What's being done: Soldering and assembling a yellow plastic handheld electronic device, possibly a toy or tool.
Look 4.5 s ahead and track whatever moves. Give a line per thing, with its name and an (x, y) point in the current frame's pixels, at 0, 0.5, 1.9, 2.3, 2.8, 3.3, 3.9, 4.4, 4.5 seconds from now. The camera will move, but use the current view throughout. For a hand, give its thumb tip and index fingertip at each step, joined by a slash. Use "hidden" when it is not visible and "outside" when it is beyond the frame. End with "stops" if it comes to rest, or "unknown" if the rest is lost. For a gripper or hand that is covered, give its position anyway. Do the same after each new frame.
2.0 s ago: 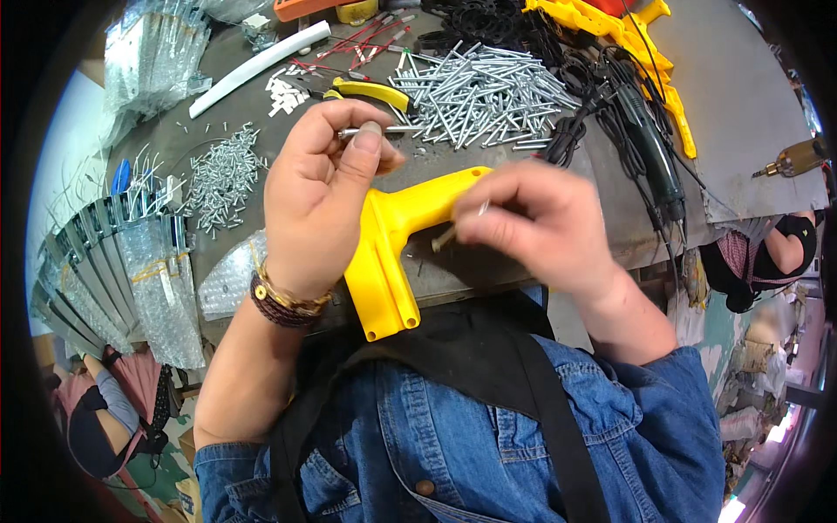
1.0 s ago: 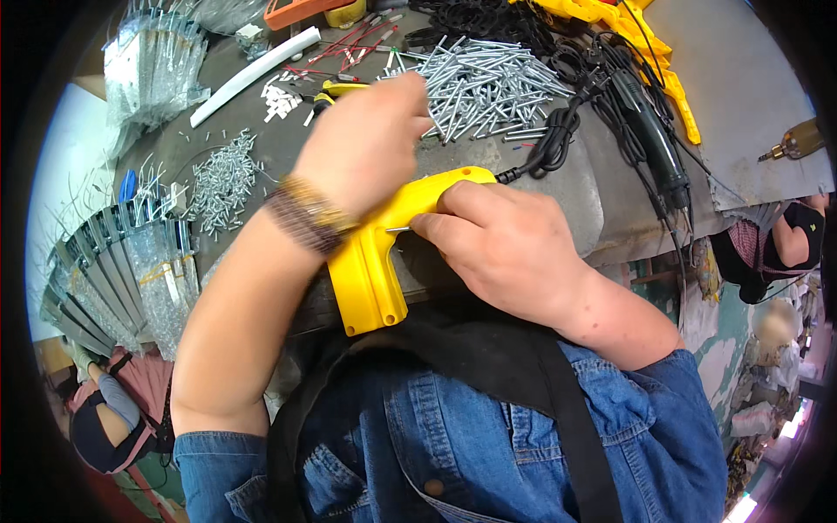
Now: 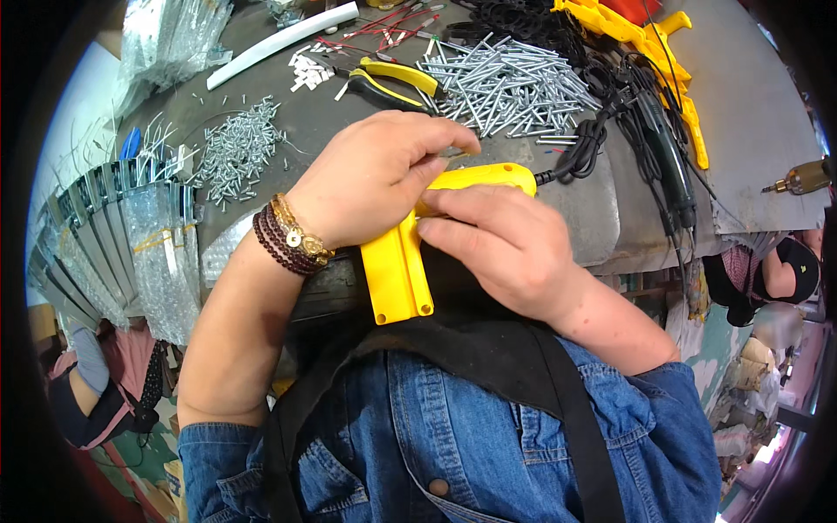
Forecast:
yellow handheld tool with bubble-wrapped blade: (390, 238) (386, 213) (374, 201) (374, 201) (368, 204) stops
long silver screw: (430, 150) (418, 170) hidden hidden hidden hidden hidden hidden hidden
left hand: (438, 161)/(462, 141) (378, 251)/(379, 154) (260, 186)/(243, 179) (250, 170)/(248, 158) (373, 323)/(364, 310) (360, 313)/(353, 294) (265, 157)/(258, 153) (354, 154)/(343, 152) (356, 156)/(341, 157)
right hand: (453, 254)/(434, 230) (445, 246)/(425, 212) (301, 138)/(300, 126) (328, 122)/(327, 109) (428, 319)/(423, 297) (441, 301)/(415, 294) (389, 175)/(360, 160) (390, 107)/(377, 99) (457, 129)/(444, 118)

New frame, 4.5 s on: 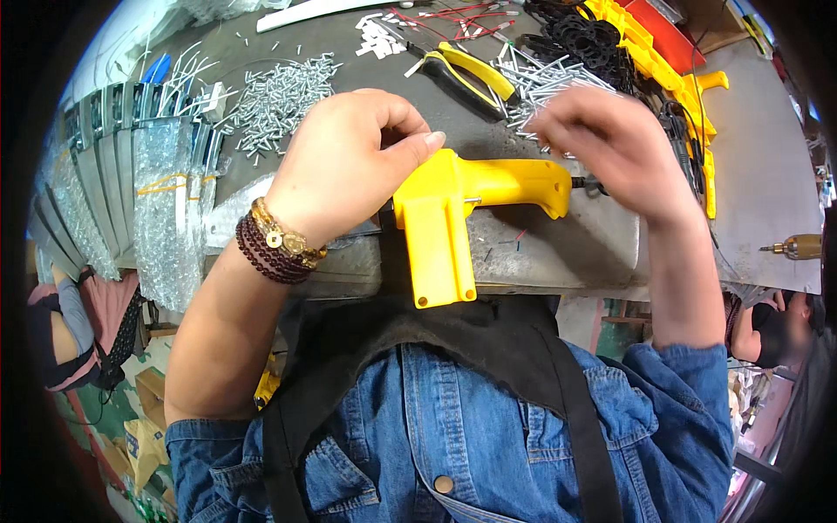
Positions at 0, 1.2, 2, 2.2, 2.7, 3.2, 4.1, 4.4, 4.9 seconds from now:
yellow handheld tool with bubble-wrapped blade: (432, 194) (432, 194) (448, 201) (436, 197) (426, 207) (439, 212) (442, 210) (439, 209) (434, 244)
dark green electric screwdriver: (688, 203) (688, 203) (693, 187) (683, 176) (737, 219) (724, 230) (706, 189) (699, 194) (687, 202)
left hand: (433, 140)/(411, 136) (467, 114)/(459, 116) (505, 212)/(526, 152) (492, 216)/(520, 153) (503, 207)/(518, 158) (514, 198)/(512, 165) (425, 287)/(478, 181) (423, 276)/(479, 181) (436, 292)/(489, 185)
right hand: (545, 143)/(535, 129) (655, 503)/outside (688, 207)/(708, 193) (677, 201)/(697, 184) (760, 199)/(744, 166) (742, 227)/(737, 166) (692, 179)/(703, 173) (609, 233)/(613, 206) (476, 306)/(439, 285)

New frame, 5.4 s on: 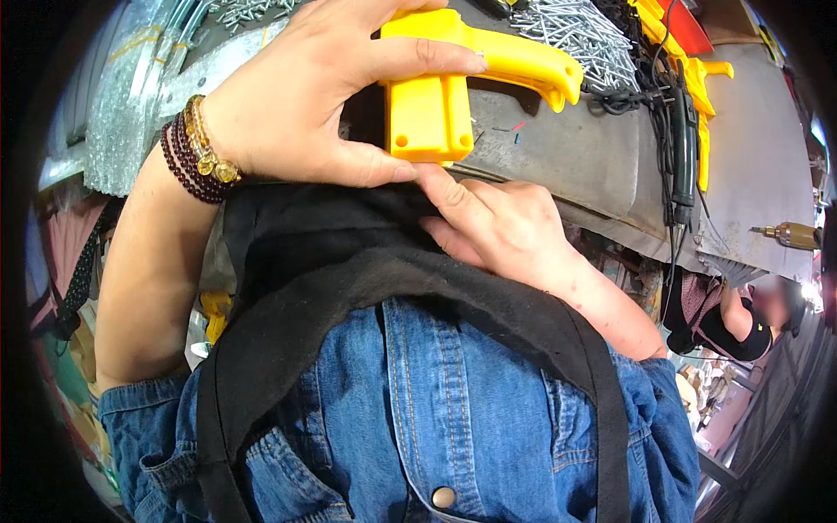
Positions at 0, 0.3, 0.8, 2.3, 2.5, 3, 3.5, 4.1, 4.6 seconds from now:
yellow handheld tool with bubble-wrapped blade: (426, 63) (424, 61) (417, 59) (427, 73) (409, 81) (415, 81) (408, 83) (420, 86) (416, 90)
dark green electric screwdriver: (681, 150) (681, 150) (681, 150) (681, 150) (681, 150) (764, 159) (786, 98) (762, 62) (760, 50)
left hand: (402, 164)/(486, 68) (398, 167)/(482, 65) (370, 160)/(457, 64) (487, 76)/(519, 31) (489, 96)/(509, 52) (488, 99)/(519, 55) (499, 98)/(527, 57) (504, 101)/(523, 63) (501, 104)/(521, 61)
right hand: (443, 227)/(419, 162) (446, 235)/(421, 163) (462, 221)/(452, 167) (434, 196)/(432, 167) (595, 131)/(606, 105) (764, 159)/(749, 119) (771, 121)/(735, 24) (743, 96)/outside (788, 133)/outside

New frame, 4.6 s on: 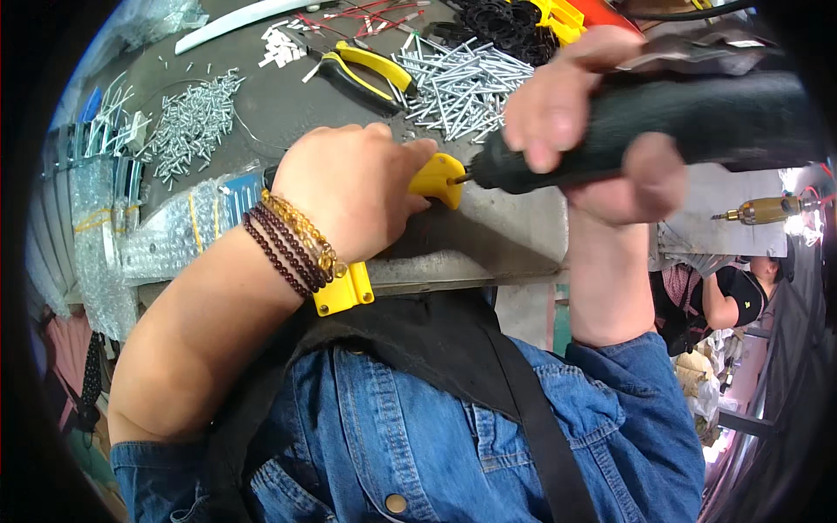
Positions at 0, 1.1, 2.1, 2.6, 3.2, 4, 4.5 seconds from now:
yellow handheld tool with bubble-wrapped blade: (333, 209) (346, 169) (366, 158) (372, 209) (358, 220) (351, 219) (340, 222)
dark green electric screwdriver: (647, 128) (486, 436) (210, 456) outside hidden (607, 131) (564, 210)
left hand: (412, 201)/(425, 148) (409, 145)/(408, 125) (422, 136)/(412, 136) (443, 180)/(429, 160) (336, 219)/(324, 182) (308, 265)/(312, 185) (302, 258)/(309, 189)
right hand: (701, 198)/(587, 25) (535, 518)/(473, 369) (489, 513)/(221, 365) outside (263, 111)/(278, 38) (708, 158)/(654, 78) (630, 207)/(609, 181)

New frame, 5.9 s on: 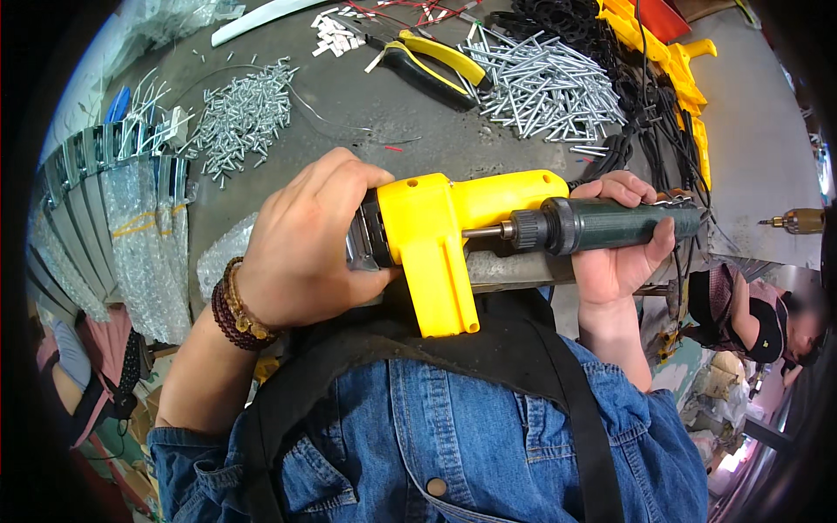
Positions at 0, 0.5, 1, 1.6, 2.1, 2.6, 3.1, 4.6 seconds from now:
yellow handheld tool with bubble-wrapped blade: (421, 220) (422, 220) (422, 220) (420, 220) (422, 223) (418, 220) (418, 225) (413, 240)
dark green electric screwdriver: hidden hidden (610, 224) (609, 225) (623, 186) (612, 173) (625, 166) (678, 159)
gold pneumatic screwdriver: (803, 221) (803, 221) (803, 221) (803, 221) (803, 221) (803, 221) (803, 221) (714, 153)
left hand: (375, 254)/(384, 185) (378, 255)/(383, 185) (376, 253)/(384, 187) (374, 248)/(385, 180) (381, 269)/(377, 178) (380, 272)/(390, 172) (379, 270)/(395, 184) (377, 270)/(383, 202)

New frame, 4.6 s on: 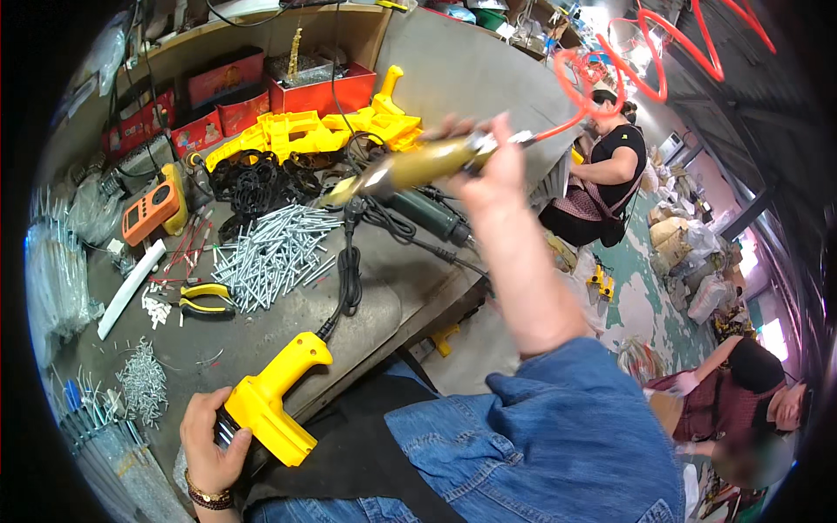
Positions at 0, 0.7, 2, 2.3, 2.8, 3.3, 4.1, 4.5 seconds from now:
yellow handheld tool with bubble-wrapped blade: (255, 407) (257, 407) (256, 407) (255, 407) (253, 407) (253, 409) (192, 395) (208, 390)
gold pneumatic screwdriver: (421, 166) (350, 298) (340, 290) (339, 290) (338, 291) (336, 291) (559, 94) (543, 97)
left hand: (250, 433)/(227, 396) (259, 436)/(227, 389) (264, 435)/(207, 366) (264, 436)/(206, 365) (263, 433)/(205, 363) (266, 442)/(203, 367) (200, 450)/(193, 416) (227, 457)/(188, 406)
right hand: (503, 116)/(481, 126) (405, 210)/(390, 239) (375, 206)/(372, 236) (374, 207)/(371, 237) (371, 207)/(369, 235) (370, 204)/(363, 235) (585, 38)/(581, 44) (558, 40)/(565, 47)

